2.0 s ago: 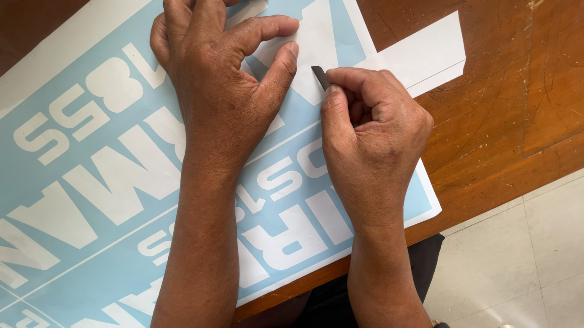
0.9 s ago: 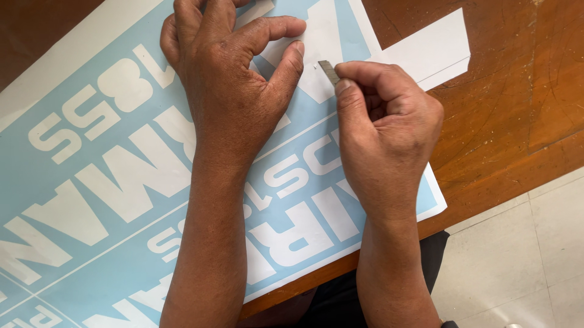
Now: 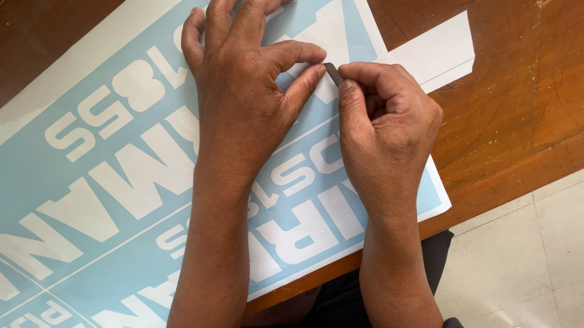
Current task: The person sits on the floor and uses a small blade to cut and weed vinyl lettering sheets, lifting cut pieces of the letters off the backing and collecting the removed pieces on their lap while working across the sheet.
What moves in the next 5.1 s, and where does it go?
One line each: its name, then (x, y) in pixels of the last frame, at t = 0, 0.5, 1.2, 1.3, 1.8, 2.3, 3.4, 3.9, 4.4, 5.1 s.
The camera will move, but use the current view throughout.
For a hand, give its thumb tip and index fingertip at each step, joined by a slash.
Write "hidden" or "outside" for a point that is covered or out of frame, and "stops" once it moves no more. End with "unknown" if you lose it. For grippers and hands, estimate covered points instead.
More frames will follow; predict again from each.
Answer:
small metal cutter blade: (334, 75) (349, 66) outside outside outside outside (389, 284) (387, 286) (384, 284) (379, 285)
white triangular vinyl scrap: (324, 64) hidden hidden hidden (482, 156) outside outside (290, 318) (293, 296) (297, 273)
left hand: (322, 70)/(315, 60) (309, 42)/(308, 45) (462, 135)/(460, 130) (456, 141)/(453, 139) (473, 146)/(483, 128) outside outside (279, 320)/(296, 321) outside/(302, 312) (292, 276)/(298, 262)
right hand: (351, 78)/(345, 73) (364, 70)/(361, 67) outside outside outside outside (397, 286)/(390, 285) (396, 287)/(389, 288) (395, 285)/(387, 287) (390, 287)/(383, 288)

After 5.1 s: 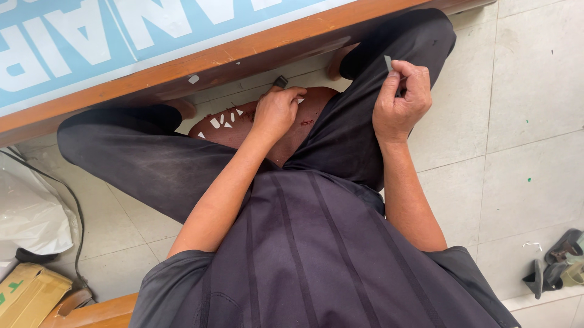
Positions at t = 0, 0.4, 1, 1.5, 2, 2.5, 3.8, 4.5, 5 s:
small metal cutter blade: (389, 66) (387, 65) (384, 65) (383, 64) (382, 64) (382, 64) (405, 55) outside outside
white triangular vinyl scrap: (300, 99) (305, 95) (290, 69) (300, 95) (297, 102) (296, 100) (300, 96) stops
left hand: (296, 100)/(303, 89) (304, 97)/(304, 88) (305, 99)/(304, 96) (295, 97)/(294, 81) (298, 101)/(297, 88) (292, 101)/(297, 96) (301, 122)/(306, 111) (252, 28)/(252, 15) outside
right hand: (397, 69)/(392, 65) (395, 69)/(391, 65) (393, 69)/(388, 64) (391, 68)/(387, 64) (390, 69)/(384, 64) (390, 69)/(384, 65) (412, 63)/(412, 56) (432, 1)/outside outside

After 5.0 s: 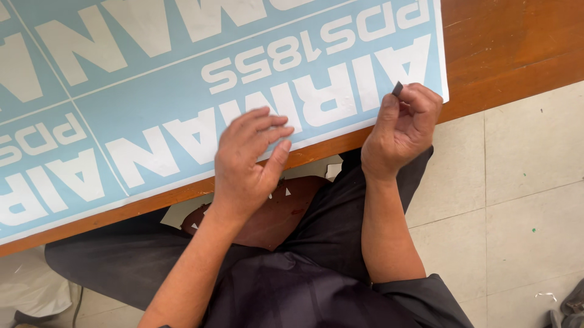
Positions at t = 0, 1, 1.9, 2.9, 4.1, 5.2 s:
small metal cutter blade: (397, 90) (379, 76) outside outside (344, 25) (340, 23)
left hand: (286, 143)/(286, 134) (273, 140)/(277, 136) outside outside outside outside
right hand: (392, 94)/(400, 92) (381, 83)/(381, 84) outside (417, 10)/(421, 4) (354, 32)/(353, 20) (350, 29)/(349, 18)

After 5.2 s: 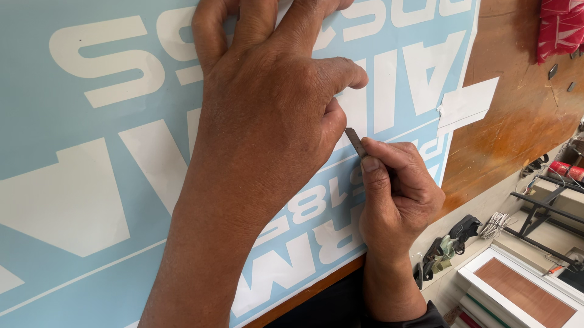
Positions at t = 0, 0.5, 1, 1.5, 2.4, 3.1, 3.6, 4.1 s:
small metal cutter blade: (356, 143) (348, 138) (349, 140) (344, 137) (338, 137) (338, 136) (348, 135) (358, 132)
left hand: (342, 100)/(357, 83) (334, 128)/(341, 120) (339, 127)/(337, 120) (328, 120)/(335, 107) (327, 121)/(336, 112) (329, 123)/(336, 113) (330, 123)/(327, 120) (335, 126)/(327, 118)
right hand: (370, 155)/(369, 143) (361, 149)/(360, 138) (365, 154)/(363, 144) (359, 151)/(357, 140) (354, 148)/(353, 139) (352, 148)/(352, 139) (366, 149)/(364, 139) (375, 147)/(371, 140)

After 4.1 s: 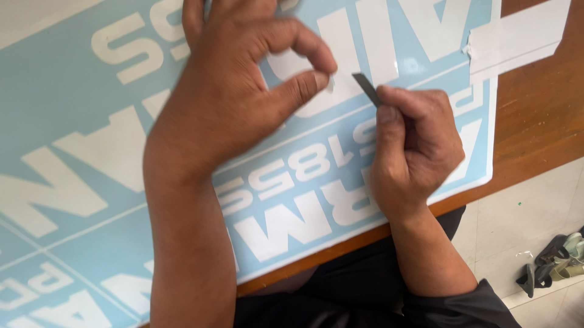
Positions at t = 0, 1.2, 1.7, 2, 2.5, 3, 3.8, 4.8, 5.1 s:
small metal cutter blade: (368, 89) (423, 246) (417, 239) (418, 240) (448, 237) (406, 247) (186, 144) (144, 154) (145, 152)
white rounded oblong vinyl scrap: (329, 84) (261, 244) (275, 238) (274, 237) (273, 264) stops
left hand: (324, 82)/(316, 76) (256, 241)/(256, 237) (272, 238)/(271, 228) (278, 242)/(266, 211) (232, 282)/(226, 266) outside (89, 122)/(78, 120) (93, 148)/(91, 140) (94, 145)/(97, 148)
right hand: (388, 103)/(383, 96) (430, 253)/(427, 248) (426, 246)/(420, 241) (426, 249)/(421, 241) (446, 247)/(456, 231) (400, 248)/(406, 245) (200, 162)/(193, 141) (168, 160)/(153, 153) (169, 160)/(155, 151)

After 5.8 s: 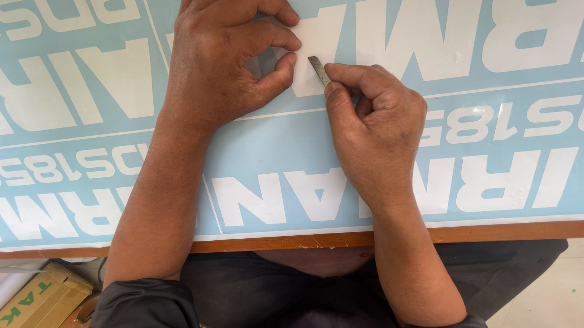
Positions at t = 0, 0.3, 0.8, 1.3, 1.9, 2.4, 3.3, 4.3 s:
small metal cutter blade: (319, 71) (323, 73) (322, 72) (325, 74) (322, 71) (328, 63) (410, 61) (514, 277)
white triangular vinyl scrap: hidden hidden hidden hidden (309, 59) (314, 53) (293, 50) hidden
left hand: (276, 52)/(283, 54) (279, 53)/(284, 54) (284, 52)/(287, 52) (284, 52)/(287, 51) (292, 58)/(292, 51) (302, 62)/(300, 56) (301, 66)/(287, 58) (354, 254)/(360, 242)
right hand: (335, 83)/(328, 74) (340, 84)/(331, 75) (342, 83)/(333, 75) (346, 83)/(336, 74) (340, 79)/(332, 72) (348, 74)/(339, 69) (433, 88)/(430, 67) (516, 286)/(519, 281)

